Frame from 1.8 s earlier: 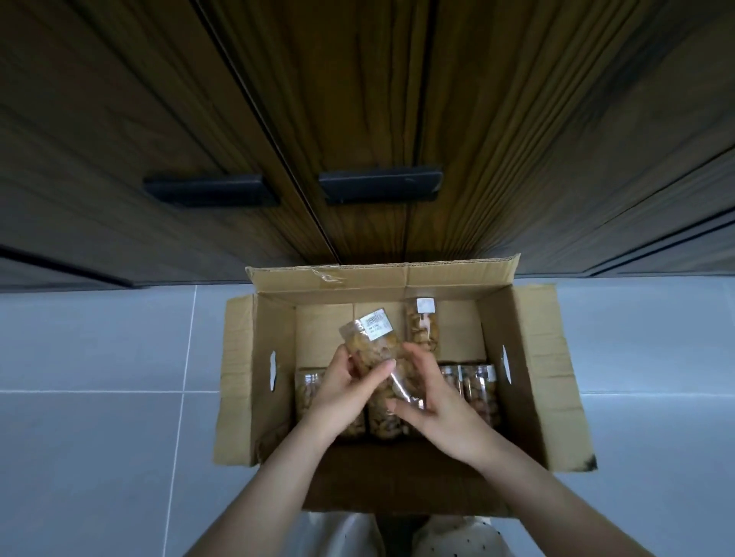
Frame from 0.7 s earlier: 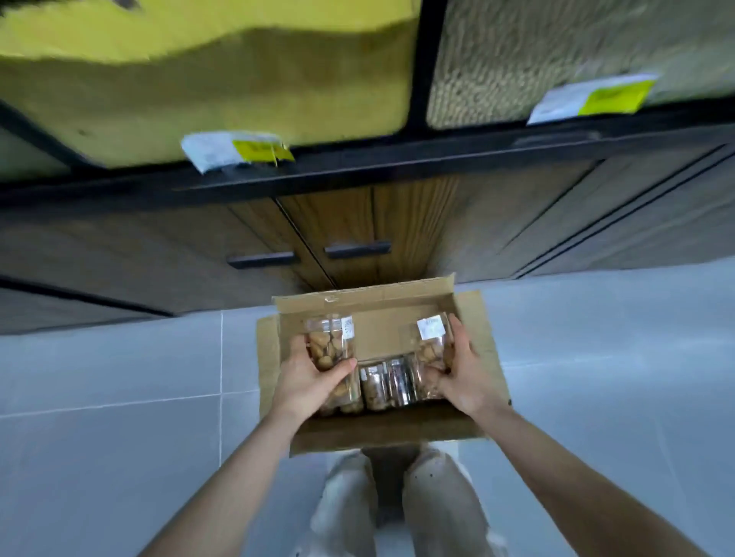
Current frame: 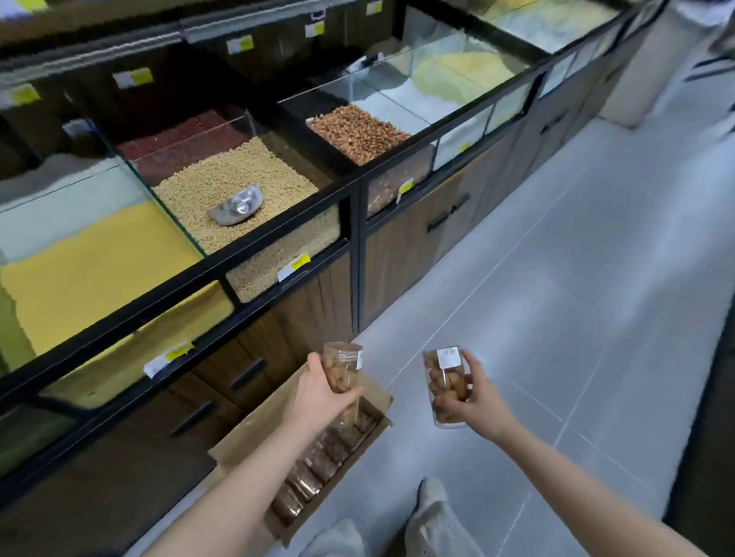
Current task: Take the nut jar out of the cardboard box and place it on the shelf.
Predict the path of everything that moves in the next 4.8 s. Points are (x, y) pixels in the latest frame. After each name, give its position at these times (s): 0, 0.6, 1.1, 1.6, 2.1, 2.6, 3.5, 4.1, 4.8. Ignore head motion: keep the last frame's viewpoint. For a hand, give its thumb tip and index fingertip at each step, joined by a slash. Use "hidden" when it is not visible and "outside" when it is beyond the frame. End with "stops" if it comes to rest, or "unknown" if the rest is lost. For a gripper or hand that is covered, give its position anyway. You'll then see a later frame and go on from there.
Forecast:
clear plastic nut jar: (342, 377) (609, 336) outside outside outside outside hidden hidden hidden
clear plastic nut jar: (447, 386) (729, 404) outside outside outside outside hidden hidden hidden
left hand: (364, 387)/(327, 366) (653, 350)/(614, 315) outside outside outside outside unknown
right hand: (435, 401)/(455, 350) (727, 412)/outside outside outside outside outside unknown

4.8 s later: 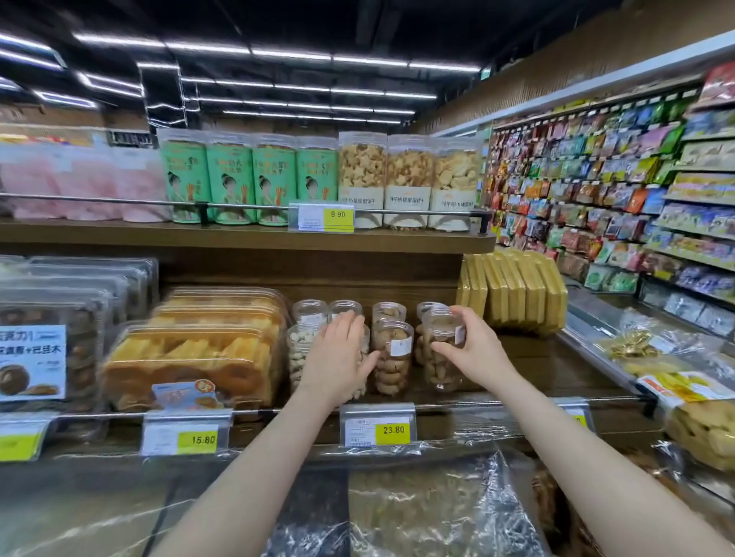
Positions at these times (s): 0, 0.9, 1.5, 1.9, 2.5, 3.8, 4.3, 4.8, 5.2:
left hand: (377, 345)/(362, 310) (400, 521)/(396, 482) unknown
right hand: (431, 340)/(448, 305) (485, 537)/(502, 472) unknown

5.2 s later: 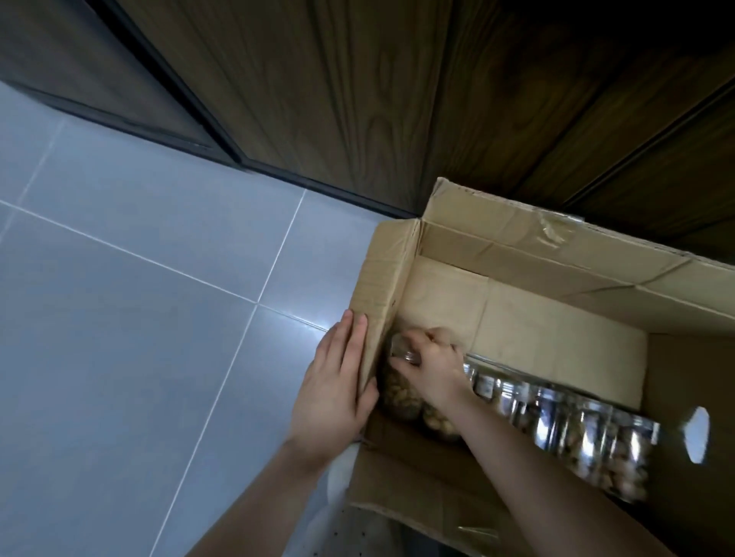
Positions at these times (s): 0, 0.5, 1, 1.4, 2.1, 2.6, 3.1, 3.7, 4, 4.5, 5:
clear plastic nut jar: (402, 377) (590, 442) (614, 457) hidden hidden hidden hidden hidden hidden hidden hidden
clear plastic nut jar: (441, 411) (453, 397) (456, 397) hidden hidden hidden hidden hidden hidden hidden hidden
left hand: (373, 377)/(362, 316) (469, 401)/(457, 339) (496, 409)/(472, 345) unknown
right hand: (391, 354)/(402, 330) (587, 424)/(603, 385) (609, 439)/(622, 399) unknown

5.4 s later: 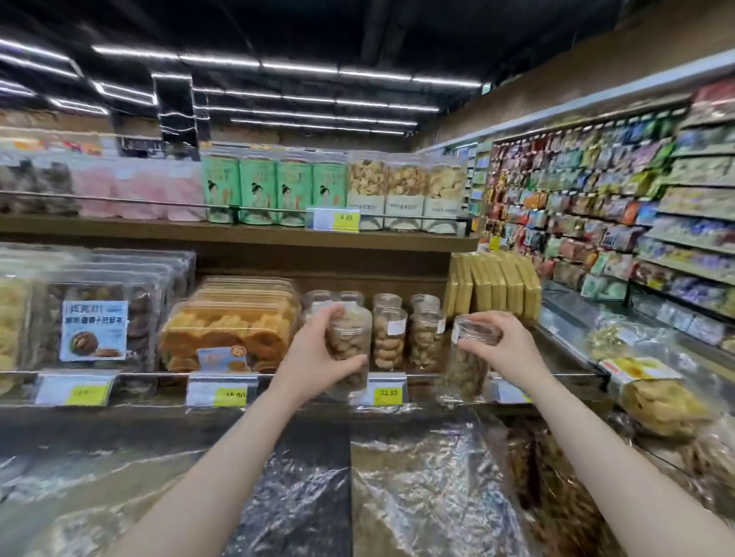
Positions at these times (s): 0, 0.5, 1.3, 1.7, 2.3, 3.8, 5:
clear plastic nut jar: (469, 359) (459, 312) (468, 296) (468, 296) (468, 296) hidden hidden
clear plastic nut jar: (348, 350) (373, 323) (438, 336) (492, 320) (494, 320) hidden hidden
left hand: (366, 357)/(349, 309) (388, 329)/(375, 290) (452, 338)/(429, 289) (423, 311)/(409, 297) (424, 305)/(413, 289) unknown
right hand: (457, 342)/(462, 321) (447, 304)/(455, 290) (433, 325)/(430, 297) (481, 308)/(490, 290) (488, 311)/(508, 286) unknown

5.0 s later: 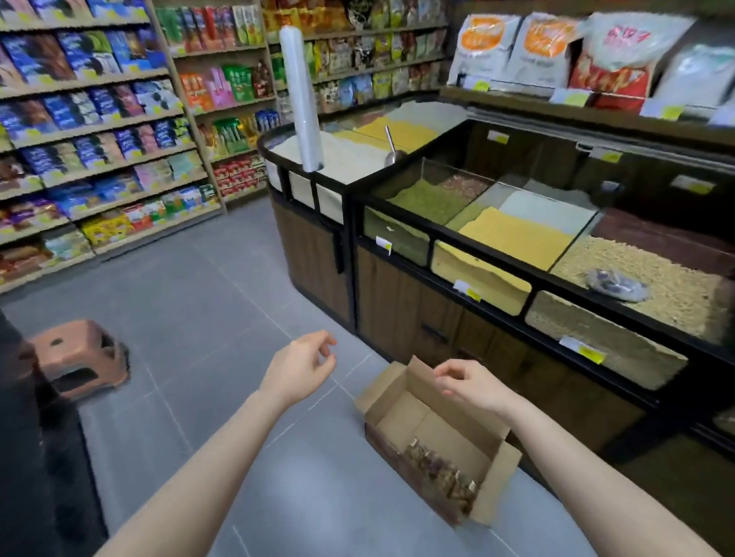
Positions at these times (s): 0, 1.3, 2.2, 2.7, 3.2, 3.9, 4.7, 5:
clear plastic nut jar: (418, 455) (413, 455) (458, 490) (458, 471) (472, 363) (434, 307) outside outside
clear jar of dark nuts: (433, 466) (433, 466) (427, 463) (425, 441) (438, 329) (371, 319) outside hidden
left hand: (330, 352)/(333, 344) (381, 414)/(382, 397) (432, 461)/(438, 440) (431, 436)/(438, 420) (440, 330)/(452, 307) (379, 317)/(367, 291) outside unknown
right hand: (435, 379)/(430, 378) (403, 439)/(421, 437) (448, 471)/(472, 464) (450, 450)/(474, 444) (459, 351)/(483, 335) (425, 314)/(424, 286) outside outside

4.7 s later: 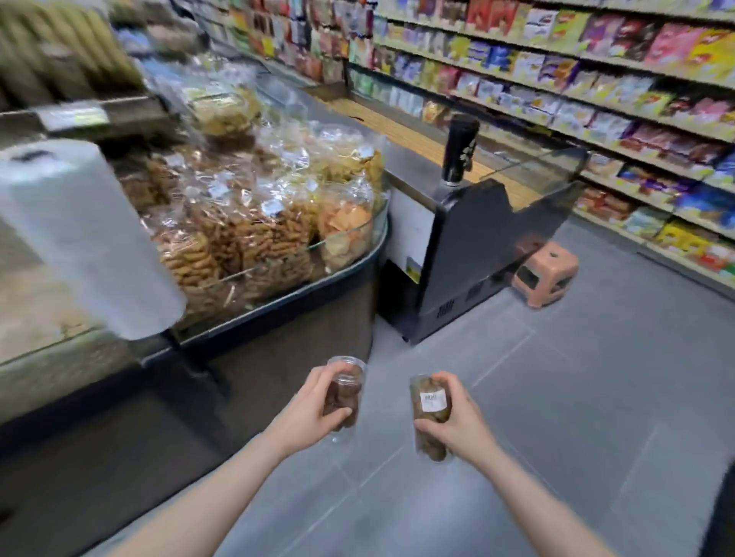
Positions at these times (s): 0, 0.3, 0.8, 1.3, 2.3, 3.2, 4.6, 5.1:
clear plastic nut jar: (432, 416) (241, 422) outside outside outside hidden outside outside
clear jar of dark nuts: (342, 397) (157, 441) outside outside outside outside (17, 72) (17, 72)
left hand: (348, 410)/(353, 366) (163, 451)/(148, 402) outside outside outside outside outside outside/(34, 341)
right hand: (418, 425)/(428, 381) (224, 441)/(231, 387) outside outside outside outside outside (47, 419)/(76, 391)

